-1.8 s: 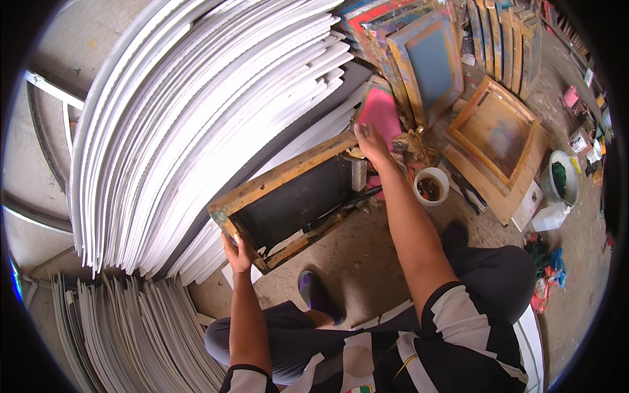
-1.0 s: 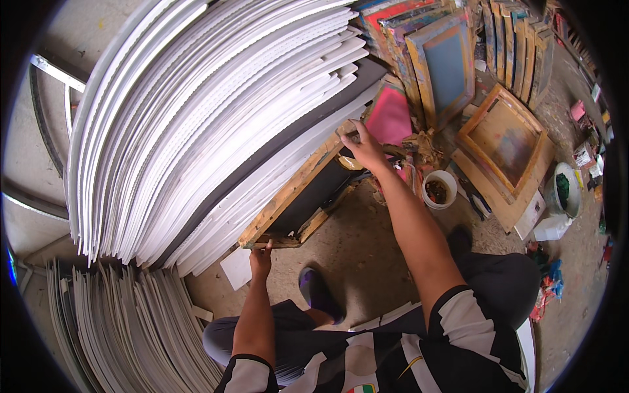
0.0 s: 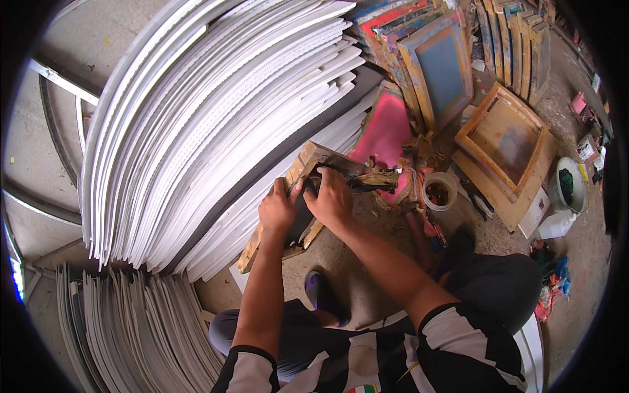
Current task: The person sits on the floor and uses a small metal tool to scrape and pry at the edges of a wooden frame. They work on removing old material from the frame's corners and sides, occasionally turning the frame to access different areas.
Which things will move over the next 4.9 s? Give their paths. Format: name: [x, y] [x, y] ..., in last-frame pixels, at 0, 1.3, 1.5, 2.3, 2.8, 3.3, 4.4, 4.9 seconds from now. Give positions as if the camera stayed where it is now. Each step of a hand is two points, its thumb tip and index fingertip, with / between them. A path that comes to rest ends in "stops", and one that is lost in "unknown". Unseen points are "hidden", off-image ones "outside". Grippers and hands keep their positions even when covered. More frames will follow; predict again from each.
wooden screen frame with black mesh: [298, 204] [289, 215] [299, 224] [332, 217] [334, 212] [328, 220] stops
long black tape strip: [375, 181] [383, 227] [394, 244] [406, 244] [407, 245] [405, 251] [407, 214] [427, 228]
left hand: [301, 184]/[284, 187] [240, 191]/[242, 205] [256, 194]/[254, 206] [346, 184]/[326, 180] [347, 181]/[328, 178] [340, 193]/[321, 189] [333, 181]/[315, 180] [334, 183]/[316, 183]
right hand: [311, 187]/[320, 169] [329, 227]/[347, 217] [341, 235]/[349, 233] [345, 242]/[353, 241] [345, 245]/[348, 245] [342, 254]/[347, 255] [422, 205]/[428, 204] [394, 203]/[400, 190]

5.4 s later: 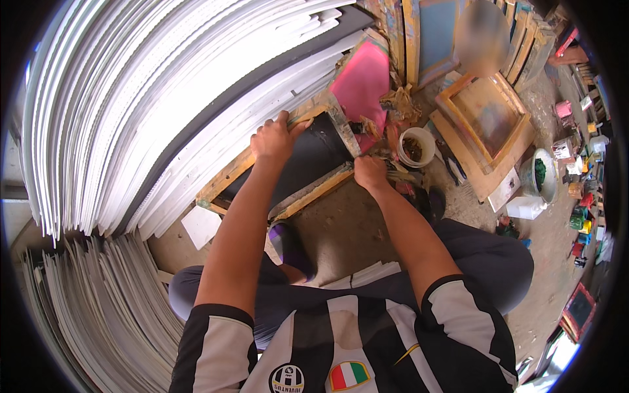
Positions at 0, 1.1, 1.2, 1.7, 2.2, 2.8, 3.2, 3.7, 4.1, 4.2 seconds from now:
wooden screen frame with black mesh: [287, 162] [290, 168] [294, 163] [300, 164] [276, 112] [276, 143] [283, 133] [288, 124] [281, 120] [281, 120]
long black tape strip: [401, 179] [354, 238] [354, 238] [354, 238] [339, 223] [318, 236] [324, 223] [370, 202] [361, 202] [360, 204]
left hand: [310, 125]/[285, 121] [313, 136]/[293, 124] [304, 155]/[285, 146] [285, 203]/[299, 211] [232, 169]/[241, 170] [245, 128]/[231, 140] [275, 102]/[252, 110] [291, 91]/[274, 86] [252, 144]/[240, 143] [252, 144]/[238, 143]
right hand: [361, 170]/[363, 168] [349, 142]/[364, 134] [354, 141]/[367, 134] [365, 147]/[376, 142] [350, 142]/[360, 138] [300, 197]/[301, 208] [285, 192]/[291, 201] [274, 200]/[277, 194] [249, 173]/[250, 184] [246, 169]/[245, 184]

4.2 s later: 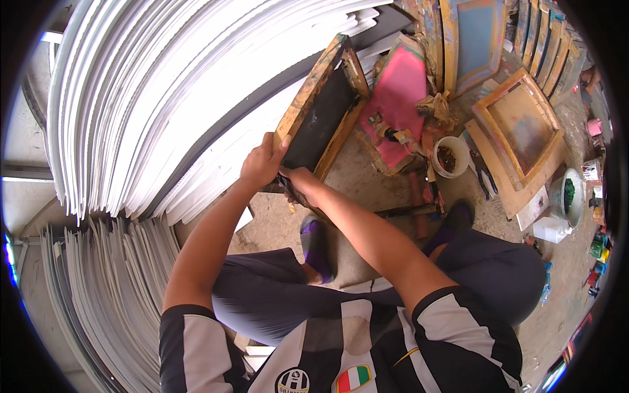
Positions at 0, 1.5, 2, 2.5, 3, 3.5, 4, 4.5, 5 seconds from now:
wooden screen frame with black mesh: [316, 120] [319, 121] [318, 122] [319, 118] [319, 120] [319, 122] [330, 116] [318, 120] [323, 117]
long black tape strip: [388, 212] [386, 201] [354, 210] [364, 200] stops
short black tape strip: hidden hidden hidden hidden hidden hidden [362, 193] [361, 138] [406, 116]
right hand: [279, 166]/[276, 181] [390, 158]/[394, 155] [362, 157]/[369, 152] [276, 172]/[284, 180] [278, 181]/[280, 186] [302, 189]/[304, 191] [363, 197]/[366, 190] [376, 158]/[382, 159] [410, 139]/[415, 123]

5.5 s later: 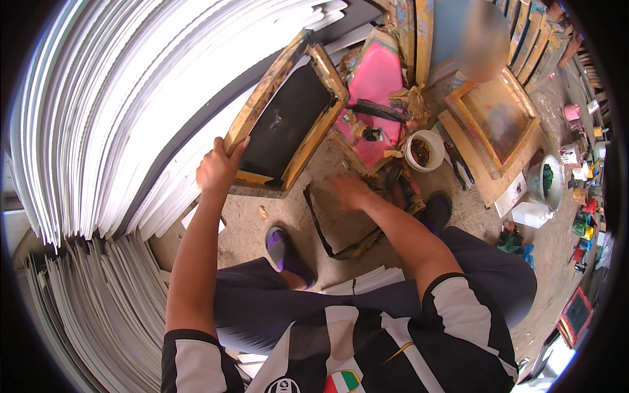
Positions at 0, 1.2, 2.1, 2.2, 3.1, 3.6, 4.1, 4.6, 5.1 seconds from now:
wooden screen frame with black mesh: [285, 120] [289, 121] [286, 118] [285, 118] [281, 130] [283, 132] [269, 118] [285, 122] [285, 129]
long black tape strip: [334, 254] [386, 191] [383, 112] [376, 113] [411, 110] stops
left hand: [245, 143]/[222, 151] [249, 140]/[226, 148] [243, 140]/[222, 149] [243, 140]/[221, 150] [240, 138]/[228, 159] [240, 142]/[228, 160] [206, 175]/[214, 184] [230, 192]/[247, 193] [193, 131]/[210, 131]
right hand: [335, 212]/[328, 187] [388, 161]/[389, 158] [419, 98]/[421, 97] [412, 98]/[415, 97] [297, 198]/[296, 197] [294, 213]/[296, 207] [320, 152]/[330, 142] [350, 110]/[354, 107] [359, 114]/[361, 110]

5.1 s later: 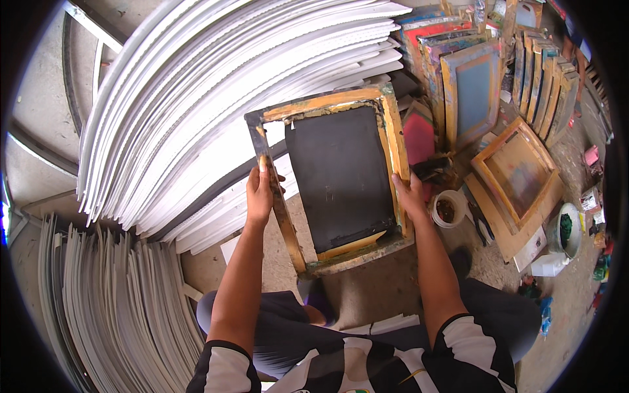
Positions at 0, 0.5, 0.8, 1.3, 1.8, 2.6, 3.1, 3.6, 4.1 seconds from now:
wooden screen frame with black mesh: [334, 179] [325, 164] [330, 165] [332, 178] [334, 186] [328, 214] [317, 216] [327, 211] [339, 213]
left hand: [262, 165]/[273, 169] [246, 166]/[257, 166] [248, 160]/[260, 163] [241, 158]/[258, 154] [247, 152]/[265, 154] [260, 161]/[274, 160] [262, 167]/[271, 175] [270, 166]/[279, 163] [285, 167]/[296, 162]
right hand: [394, 173]/[396, 171] [394, 168]/[398, 158] [398, 171]/[401, 163] [389, 196]/[396, 181] [399, 189]/[401, 174] [328, 272]/[338, 256] [293, 284]/[301, 264] [296, 188]/[300, 174] [298, 196]/[307, 188]

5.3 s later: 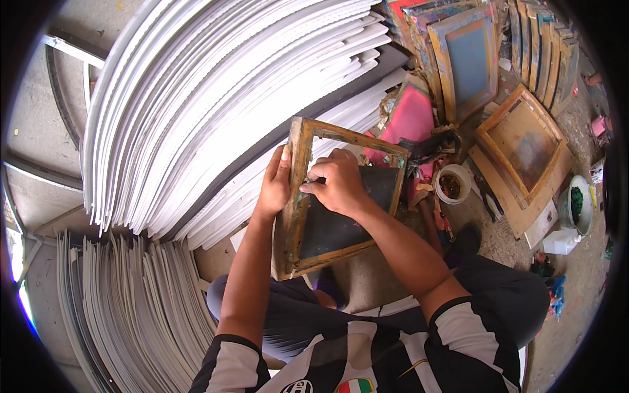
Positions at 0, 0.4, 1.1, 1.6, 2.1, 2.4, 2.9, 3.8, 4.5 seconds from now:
wooden screen frame with black mesh: [342, 198] [345, 197] [342, 194] [341, 194] [342, 193] [339, 193] [337, 193] [334, 188] [334, 187]
left hand: [286, 153]/[297, 148] [296, 144]/[301, 139] [293, 141]/[302, 141] [291, 140]/[302, 141] [294, 136]/[303, 140] [290, 138]/[299, 142] [288, 138]/[294, 139] [285, 130]/[291, 137] [287, 128]/[292, 133]
right hand: [302, 187]/[312, 177] [312, 193]/[319, 179] [307, 202]/[314, 187] [306, 202]/[314, 191] [301, 204]/[315, 194] [303, 215]/[318, 199] [300, 224]/[307, 205] [303, 241]/[309, 214] [305, 244]/[313, 225]

